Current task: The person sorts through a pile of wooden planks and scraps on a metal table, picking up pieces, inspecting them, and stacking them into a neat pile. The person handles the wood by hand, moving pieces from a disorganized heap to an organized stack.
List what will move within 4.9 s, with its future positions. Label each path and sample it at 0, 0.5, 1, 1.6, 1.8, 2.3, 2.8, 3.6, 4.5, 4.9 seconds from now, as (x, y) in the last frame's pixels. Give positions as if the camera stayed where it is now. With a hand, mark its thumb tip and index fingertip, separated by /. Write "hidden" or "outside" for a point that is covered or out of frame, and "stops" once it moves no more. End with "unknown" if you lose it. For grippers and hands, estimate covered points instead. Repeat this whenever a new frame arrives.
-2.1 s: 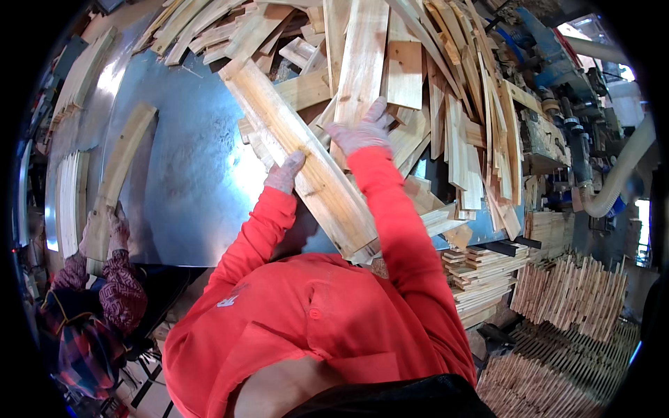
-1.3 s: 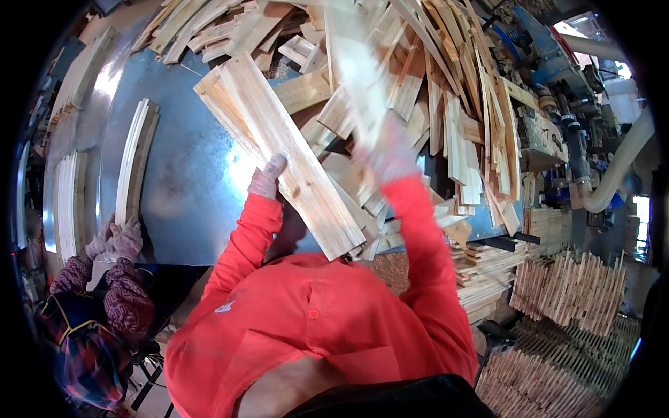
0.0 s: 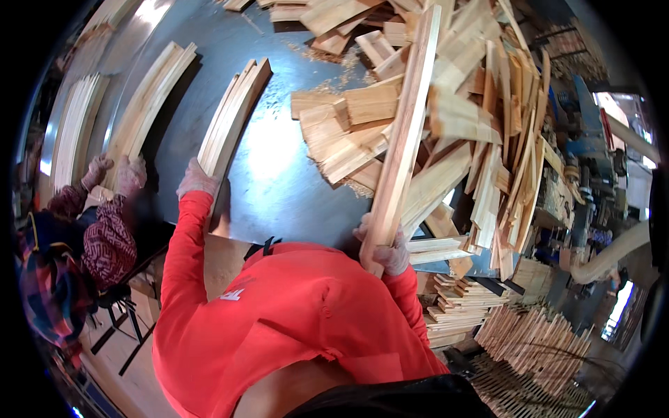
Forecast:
stack of pale wooden planks: (230, 125) (177, 167) (177, 167) (177, 167) (177, 167) (177, 167) hidden hidden hidden hidden
bunch of reddish-grained planks: (402, 141) (271, 162) (274, 161) (292, 141) (281, 153) (270, 162) (258, 144) (202, 148) (173, 126) (173, 126)
short whitish plank: hidden (335, 154) (335, 154) (369, 105) (294, 143) (284, 154) (276, 129) hidden hidden hidden
long pale plank: hidden hidden hidden (424, 116) (424, 116) (431, 140) (323, 128) (222, 139) hidden hidden
golden-brown plank: hidden hidden hidden hidden hidden hidden hidden hidden (420, 52) (338, 129)
pale pink-streaked plank: hidden hidden hidden hidden hidden hidden hidden hidden (443, 30) (455, 38)
left hand: (215, 177)/(194, 165) (274, 175)/(274, 165) (291, 180)/(294, 172) (294, 176)/(288, 162) (297, 169)/(293, 159) (277, 195)/(272, 176) (284, 159)/(268, 138) (230, 194)/(196, 169) (232, 136)/(217, 108) (341, 128)/(338, 125)
right hand: (380, 247)/(380, 202) (312, 215)/(297, 205) (349, 139)/(388, 119) (337, 160)/(373, 135) (359, 132)/(407, 124) (441, 128)/(430, 119) (293, 186)/(311, 162) (233, 171)/(242, 164) (395, 105)/(436, 84) (416, 49)/(458, 59)

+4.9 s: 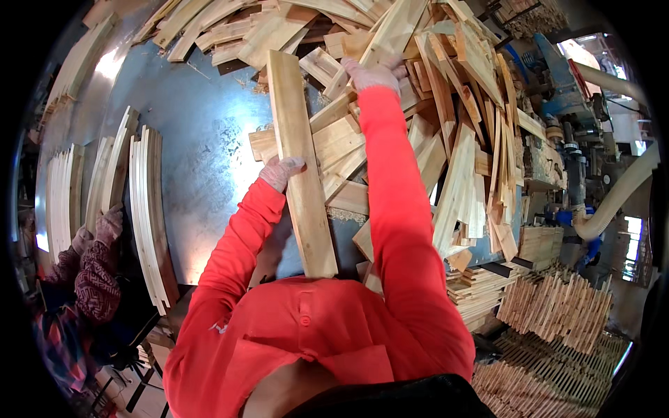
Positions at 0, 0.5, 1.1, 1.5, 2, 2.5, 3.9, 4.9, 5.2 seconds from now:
golden-brown plank: (300, 162) (297, 168) (301, 158) (274, 174) (268, 189) (238, 195) (193, 196) (169, 207) (175, 226)
pale pink-streaked plank: (389, 37) (319, 145) (328, 131) (339, 184) (251, 195) (173, 233) (141, 233) stops
yellowish plank: hidden (383, 31) (356, 125) (338, 124) (221, 192) (173, 229) (148, 243) stops
dark-edged tan plank: hidden hidden hidden hidden hidden hidden hidden (342, 106) (337, 90)
bunch of light pinkish planks: hidden hidden hidden hidden hidden hidden hidden (368, 117) (356, 109)
left hand: (301, 162)/(300, 158) (290, 163)/(292, 157) (316, 164)/(300, 158) (276, 174)/(271, 164) (262, 203)/(254, 195) (177, 231)/(160, 223) (223, 208)/(211, 201) (189, 223)/(167, 211) (323, 110)/(300, 93)
right hand: (352, 61)/(398, 57) (354, 63)/(401, 65) (327, 204)/(367, 169) (336, 231)/(311, 198) (287, 233)/(280, 219) (265, 239)/(266, 216) (218, 204)/(233, 179) (379, 109)/(397, 132) (365, 107)/(377, 130)

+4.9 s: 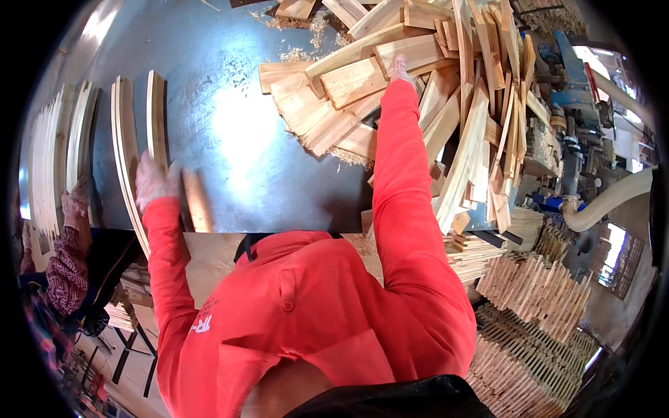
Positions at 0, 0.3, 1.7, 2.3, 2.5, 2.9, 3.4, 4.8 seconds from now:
golden-brown plank: (158, 141) (164, 162) stops
dark-edged tan plank: (355, 50) (353, 34) (219, 122) (222, 132) (210, 132) (156, 94) (138, 36) hidden
bunch of light pinkish planks: (382, 65) (373, 54) (291, 86) (261, 112) (260, 110) (251, 121) (251, 98) (194, 164)
left hand: (179, 161)/(154, 149) (343, 47)/(319, 28) (208, 156)/(208, 159) (210, 157)/(212, 158) (202, 165)/(204, 168) (154, 120)/(154, 127) (150, 62)/(147, 66) (201, 199)/(195, 189)
right hand: (395, 58)/(410, 84) (385, 53)/(391, 78) (270, 96)/(288, 73) (253, 155)/(279, 111) (260, 163)/(280, 124) (285, 166)/(254, 166) (279, 164)/(270, 148) (320, 90)/(358, 74)

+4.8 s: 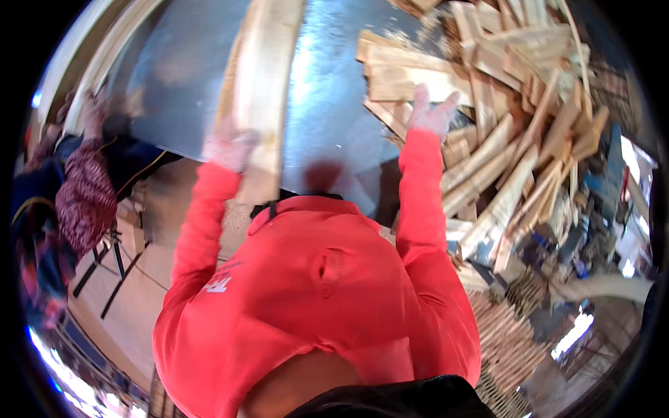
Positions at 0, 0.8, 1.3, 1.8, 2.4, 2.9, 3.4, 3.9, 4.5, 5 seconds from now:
golden-brown plank: (241, 86) (241, 86) (241, 86) (241, 86) (241, 86) (241, 86) (181, 70) (147, 77) (140, 106) (142, 96)
bunch of light pinkish planks: (259, 94) (316, 97) (281, 80) (241, 75) (276, 60) (276, 54) (262, 94) stops
wide cream plank: (418, 84) (305, 87) (289, 78) (249, 72) (284, 62) hidden hidden hidden hidden hidden
long tan plank: hidden hidden (473, 81) (409, 50) hidden hidden hidden hidden hidden hidden
pale plank with reddish knots: (414, 137) (414, 137) (414, 137) (404, 125) (391, 111) (329, 67) (354, 53) (176, 61) (154, 104) (151, 96)
knotty yellow plank: hidden hidden hidden hidden (422, 66) hidden hidden hidden hidden (395, 65)
left hand: (252, 133)/(247, 119) (293, 143)/(293, 126) (278, 136)/(252, 124) (240, 109)/(214, 99) (267, 136)/(234, 107) (264, 134)/(228, 109) (210, 116)/(170, 101) (155, 117)/(155, 106) (164, 115)/(170, 117) (155, 121)/(127, 107)
right hand: (423, 90)/(461, 96) (335, 107)/(340, 106) (466, 101)/(491, 88) (387, 36)/(392, 34) (387, 138)/(415, 98) (371, 6)/(381, 1) (371, 35)/(382, 32) (230, 19)/(199, 34) (181, 76)/(169, 85) (418, 102)/(430, 51)

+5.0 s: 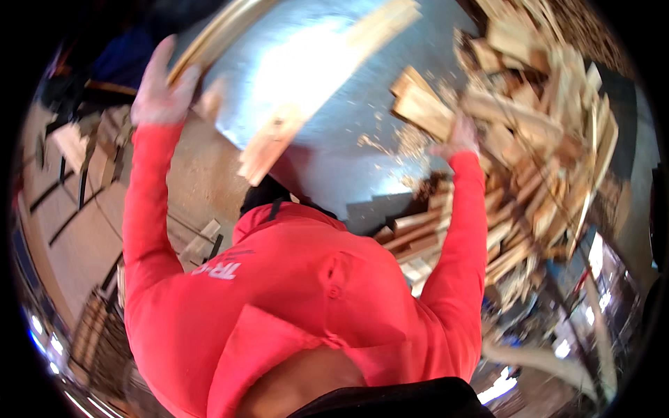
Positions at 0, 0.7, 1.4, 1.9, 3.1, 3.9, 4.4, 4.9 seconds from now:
golden-brown plank: (214, 37) (288, 121) (288, 121) (288, 121) hidden hidden hidden hidden
pale plank with reddish knots: (223, 42) (299, 132) (299, 132) (299, 132) hidden hidden hidden hidden
knotty yellow plank: (429, 110) (527, 166) (380, 136) (326, 110) hidden hidden hidden hidden
smooth light plank: hidden (506, 135) (414, 164) (410, 151) (399, 35) (327, 74) (269, 31) (265, 47)
yellow plank with dark knot: hidden hidden hidden hidden (529, 109) (523, 102) (527, 99) (439, 115)
left hand: (191, 67)/(169, 38) (427, 181)/(423, 124) (358, 144)/(361, 141) (288, 138)/(260, 89) (343, 107)/(350, 76) (303, 71)/(315, 47) (205, 90)/(198, 74) (373, 164)/(383, 138)
right hand: (432, 149)/(462, 110) (492, 167)/(515, 141) (411, 165)/(395, 154) (417, 133)/(412, 126) (486, 87)/(465, 75) (413, 128)/(409, 104) (490, 89)/(486, 85) (382, 187)/(396, 157)

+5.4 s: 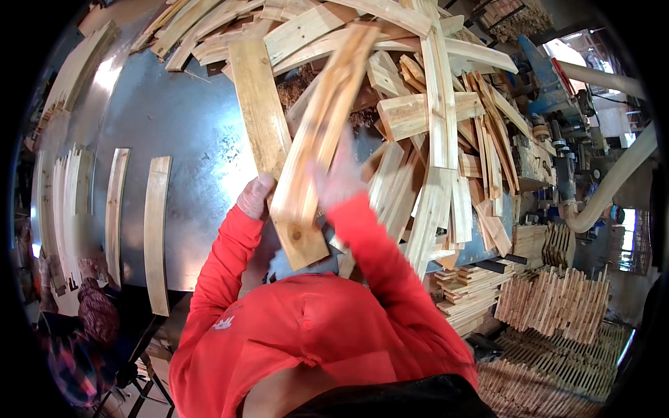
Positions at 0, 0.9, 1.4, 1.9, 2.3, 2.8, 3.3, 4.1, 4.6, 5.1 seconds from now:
yellow plank with dark knot: (272, 146) (261, 187) (246, 189) (217, 200) (145, 216) (168, 197) (172, 221) (144, 217) (142, 227) (142, 227)
orange-streaked plank: (322, 125) (250, 191) (250, 213) (208, 206) (156, 215) (178, 197) (183, 215) (151, 217) (150, 227) (150, 227)
wide tan plank: (429, 112) (429, 112) (416, 123) (232, 208) (169, 213) (198, 206) (200, 207) (160, 216) (157, 228) (157, 228)
light orange plank: hidden hidden hidden hidden (305, 36) (291, 113) (232, 191) (166, 216) (165, 227) (165, 227)
long cream plank: hidden hidden hidden hidden (283, 21) (283, 21) (283, 21) (311, 1) (207, 160) (205, 155)
narrow pale plank: hidden hidden hidden hidden hidden hidden (301, 84) (301, 84) (301, 84) (331, 56)
left hand: (263, 175)/(282, 181) (288, 227)/(293, 218) (271, 228)/(270, 220) (236, 234)/(238, 222) (186, 247)/(172, 240) (215, 231)/(176, 228) (215, 228)/(174, 222) (182, 263)/(148, 249) (236, 198)/(247, 185) (237, 213)/(230, 203)
right hand: (307, 158)/(347, 122) (313, 266)/(327, 227) (373, 147)/(372, 135) (250, 230)/(257, 205) (295, 61)/(332, 27) (239, 188)/(248, 153) (227, 179)/(244, 163) (348, 37)/(371, 18) (257, 127)/(266, 101) (299, 70)/(346, 48)

